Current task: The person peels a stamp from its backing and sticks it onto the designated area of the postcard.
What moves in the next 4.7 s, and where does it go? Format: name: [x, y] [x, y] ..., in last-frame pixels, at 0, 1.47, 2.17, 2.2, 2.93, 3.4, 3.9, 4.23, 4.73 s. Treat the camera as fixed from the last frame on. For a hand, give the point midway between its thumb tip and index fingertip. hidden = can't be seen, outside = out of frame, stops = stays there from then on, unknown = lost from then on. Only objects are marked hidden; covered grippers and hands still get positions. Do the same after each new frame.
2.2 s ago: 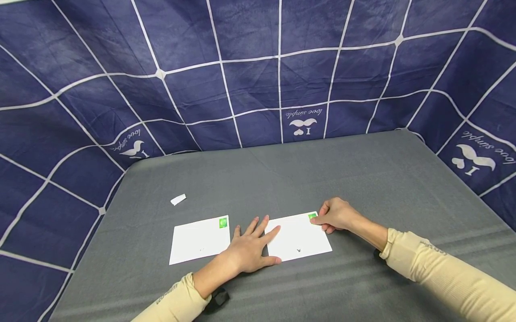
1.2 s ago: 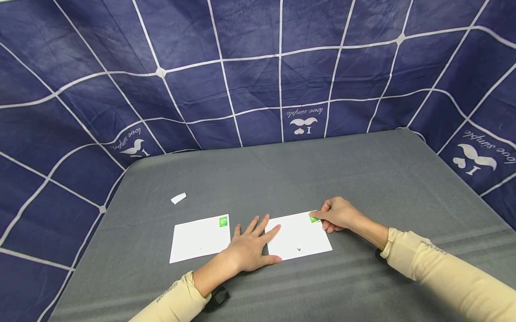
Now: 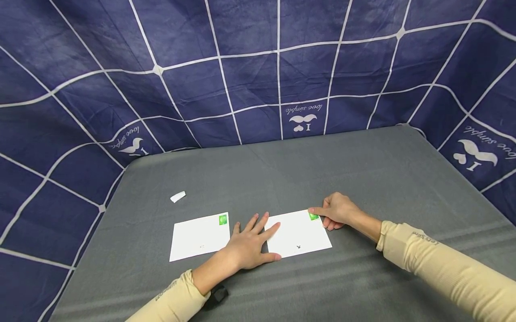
right hand: [316, 216] [320, 213] [321, 217] [321, 217] [320, 219] [321, 220] [322, 222] [322, 224] [323, 226]

